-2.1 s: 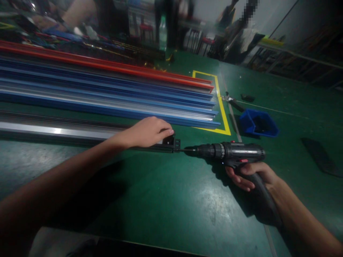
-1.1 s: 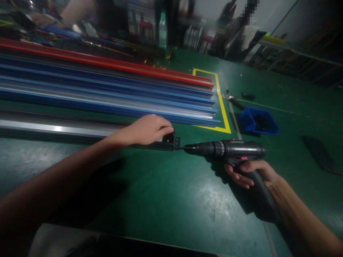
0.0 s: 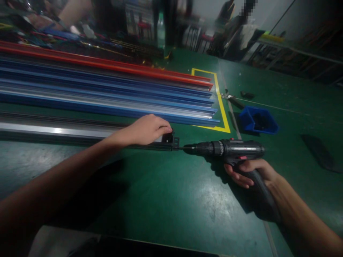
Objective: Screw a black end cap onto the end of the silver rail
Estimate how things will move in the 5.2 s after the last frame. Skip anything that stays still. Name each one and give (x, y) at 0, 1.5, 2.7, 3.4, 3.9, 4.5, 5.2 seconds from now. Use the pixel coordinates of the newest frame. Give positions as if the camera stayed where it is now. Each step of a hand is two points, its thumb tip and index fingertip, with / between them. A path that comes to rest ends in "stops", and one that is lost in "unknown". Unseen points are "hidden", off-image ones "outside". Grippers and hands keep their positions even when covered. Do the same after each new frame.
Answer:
left hand: (173, 130)/(169, 136) (173, 130)/(169, 135) (169, 151)/(178, 130) (170, 150)/(179, 127) (170, 149)/(178, 127) (175, 130)/(175, 128) (174, 129)/(174, 131)

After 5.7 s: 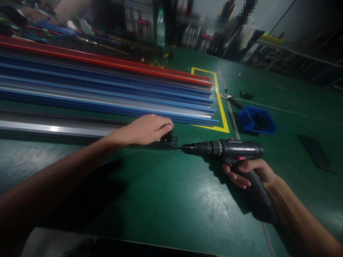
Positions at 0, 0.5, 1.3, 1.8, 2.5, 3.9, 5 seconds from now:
black cordless drill: (235, 151) (235, 151) (236, 150) (245, 137) (234, 139) (232, 140) (230, 139)
right hand: (242, 169)/(227, 170) (241, 170)/(229, 171) (243, 168)/(227, 170) (247, 154)/(232, 151) (238, 156)/(225, 154) (237, 155)/(223, 155) (234, 151)/(224, 155)

